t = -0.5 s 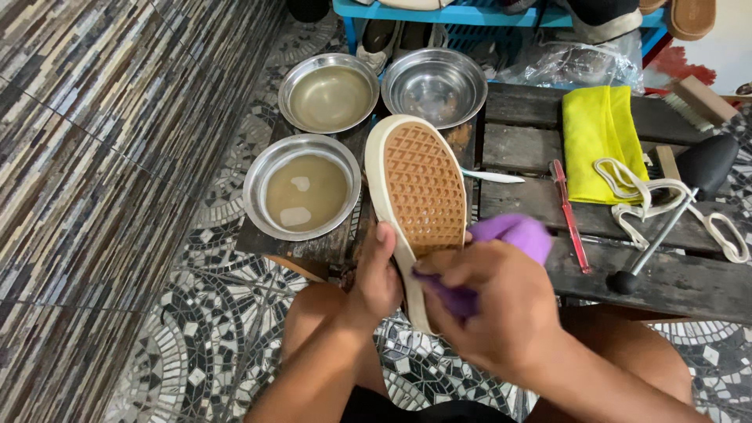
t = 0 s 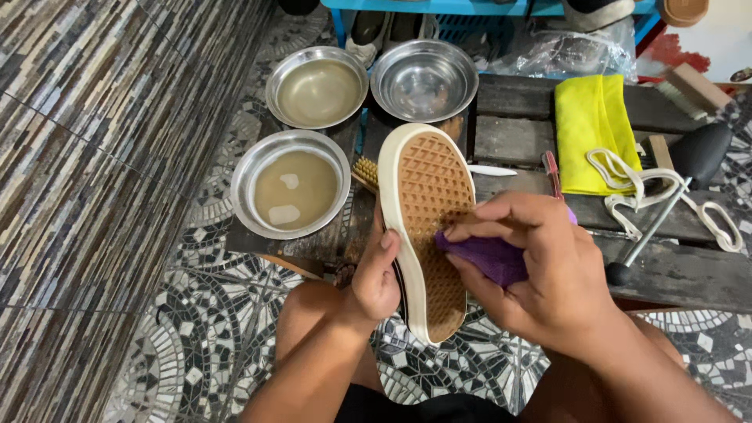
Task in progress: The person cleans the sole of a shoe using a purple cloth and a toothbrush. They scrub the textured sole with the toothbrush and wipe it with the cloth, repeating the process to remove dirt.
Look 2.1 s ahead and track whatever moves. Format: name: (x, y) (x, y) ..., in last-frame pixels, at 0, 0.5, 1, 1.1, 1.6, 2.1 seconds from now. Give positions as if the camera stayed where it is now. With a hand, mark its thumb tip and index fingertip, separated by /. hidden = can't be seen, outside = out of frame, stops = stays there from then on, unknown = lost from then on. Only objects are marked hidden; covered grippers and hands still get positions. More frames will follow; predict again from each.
sneaker with brown waffle sole: (428, 233) (436, 232) (418, 226) (420, 233) (411, 233) (412, 235)
purple cloth: (496, 253) (513, 238) (474, 255) (487, 239) (533, 202) (472, 225)
left hand: (392, 233)/(407, 186) (418, 236)/(435, 188) (396, 232)/(408, 176) (393, 229)/(416, 180) (373, 220)/(387, 174) (378, 216)/(394, 178)
right hand: (455, 260)/(489, 208) (449, 245)/(473, 230) (423, 267)/(455, 250) (438, 244)/(454, 243) (458, 212)/(475, 214) (446, 246)/(455, 192)

